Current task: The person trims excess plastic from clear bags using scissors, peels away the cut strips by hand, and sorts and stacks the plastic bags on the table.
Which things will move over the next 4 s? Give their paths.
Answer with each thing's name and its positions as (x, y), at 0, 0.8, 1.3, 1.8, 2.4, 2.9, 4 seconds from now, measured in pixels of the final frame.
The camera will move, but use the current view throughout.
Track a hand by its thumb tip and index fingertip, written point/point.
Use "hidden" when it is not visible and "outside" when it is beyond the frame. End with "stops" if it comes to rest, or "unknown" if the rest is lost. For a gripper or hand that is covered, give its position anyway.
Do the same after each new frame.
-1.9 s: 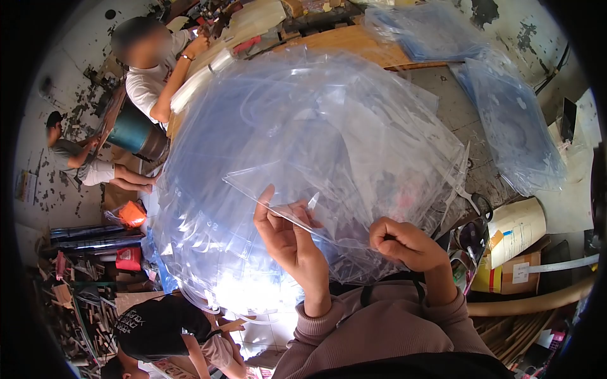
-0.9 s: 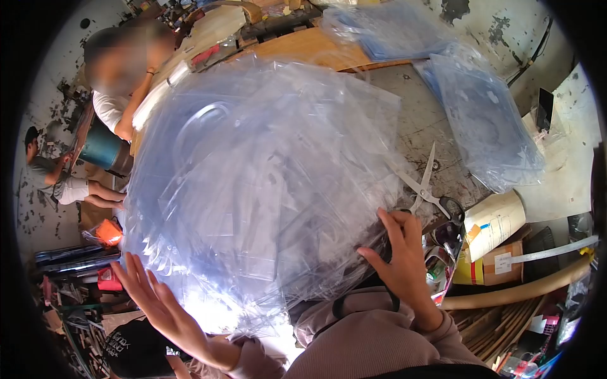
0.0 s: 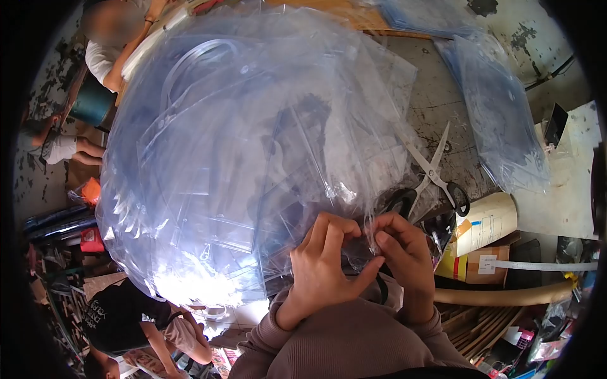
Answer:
clear plastic bag: (270, 166) (268, 161) (277, 152) (280, 152) (275, 150) (315, 124) (503, 112)
left hand: (375, 254)/(354, 232) (361, 261)/(353, 256) (364, 268)/(357, 268) (365, 266)/(359, 265) (360, 268)/(354, 265) (379, 284)/(371, 282) (211, 224)/(204, 210)
right hand: (378, 234)/(367, 230) (380, 223)/(369, 218) (365, 211)/(366, 204) (382, 180)/(361, 187) (381, 184)/(363, 184) (412, 186)/(402, 168) (480, 182)/(504, 157)

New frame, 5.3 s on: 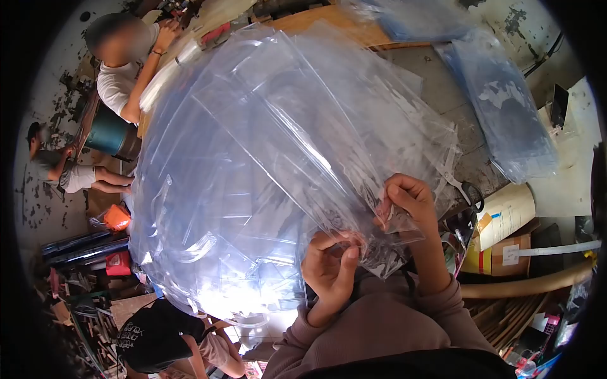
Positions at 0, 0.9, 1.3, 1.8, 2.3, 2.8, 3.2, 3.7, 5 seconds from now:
clear plastic bag: (322, 152) (320, 151) (316, 141) (336, 156) (331, 146) (306, 153) (321, 146) (323, 144) (500, 110)
left hand: (354, 245)/(338, 233) (352, 249)/(339, 252) (347, 246)/(309, 229) (329, 261)/(302, 234) (354, 241)/(340, 213) (369, 222)/(345, 209) (354, 207)/(355, 210) (346, 209)/(352, 209) outside
right hand: (392, 187)/(382, 193) (389, 189)/(381, 195) (384, 235)/(368, 231) (355, 265)/(347, 249) (442, 167)/(438, 142) (372, 276)/(363, 214) (403, 188)/(386, 197) (404, 189)/(387, 198) unknown

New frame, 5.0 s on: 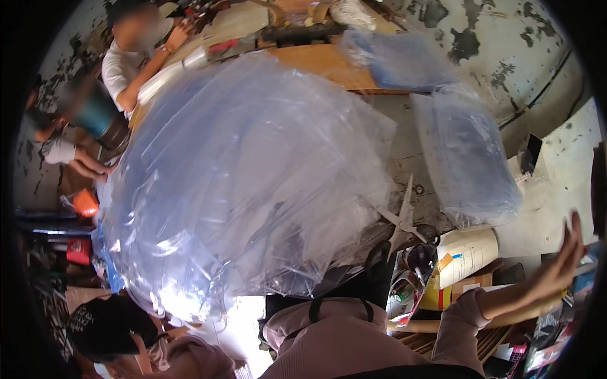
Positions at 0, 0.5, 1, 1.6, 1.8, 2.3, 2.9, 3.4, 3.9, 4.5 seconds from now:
clear plastic bag: hidden hidden hidden hidden hidden (285, 184) (288, 176) (309, 163) (309, 163) (305, 171)

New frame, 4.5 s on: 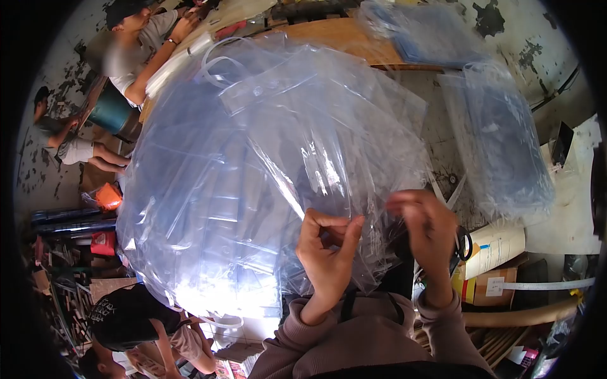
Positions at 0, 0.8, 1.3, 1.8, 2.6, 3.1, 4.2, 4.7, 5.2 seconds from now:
clear plastic bag: (322, 161) (336, 147) (356, 154) hidden (583, 140) (532, 151) hidden hidden hidden
left hand: (359, 218)/(341, 225) (329, 232)/(324, 217) (289, 248)/(295, 229) (448, 242)/(447, 216) (520, 199)/(525, 173) (525, 190)/(516, 184) (492, 175)/(495, 167) (507, 192)/(513, 179) (535, 187)/(537, 172)
right hand: (400, 208)/(394, 207) (371, 270)/(390, 236) (371, 258)/(365, 216) (582, 189)/(591, 164) unknown

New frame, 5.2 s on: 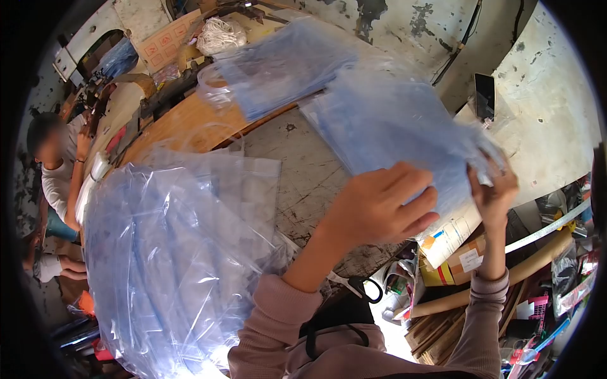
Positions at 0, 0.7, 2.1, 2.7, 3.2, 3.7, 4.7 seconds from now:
stack of clear bluish plastic bags: (403, 137) (417, 139) (402, 138) (399, 134) (397, 142) (400, 136) (423, 98)
left hand: (429, 212)/(424, 196) (420, 183)/(413, 163) (431, 224)/(441, 211) (429, 205)/(425, 190) (392, 205)/(385, 196) (410, 188)/(408, 169) (335, 120)/(255, 89)
right hand: (467, 172)/(468, 159) (486, 169)/(494, 148) (473, 180)/(473, 155) (465, 186)/(468, 164) (443, 207)/(443, 192) (445, 205)/(449, 176) (550, 176)/(554, 154)

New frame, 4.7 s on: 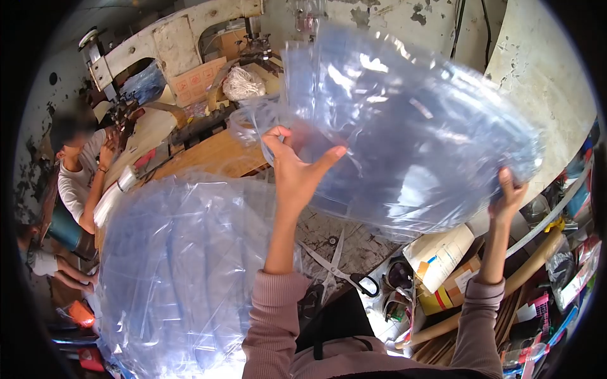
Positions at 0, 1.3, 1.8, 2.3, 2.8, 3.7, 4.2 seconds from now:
stack of clear bluish plastic bags: (403, 137) (379, 160) (365, 154) (388, 146) (377, 160) (331, 19) (282, 102)
left hand: (339, 149)/(290, 131) (334, 180)/(325, 139) (327, 171)/(325, 151) (343, 163)/(331, 147) (341, 157)/(331, 141) (201, 147)/(208, 142) (204, 155)/(210, 151)
right hand: (499, 170)/(505, 156) (472, 229)/(483, 198) (474, 214)/(486, 192) (465, 199)/(483, 184) (440, 155)/(449, 79) outside/(412, 7) (298, 124)/(301, 128)

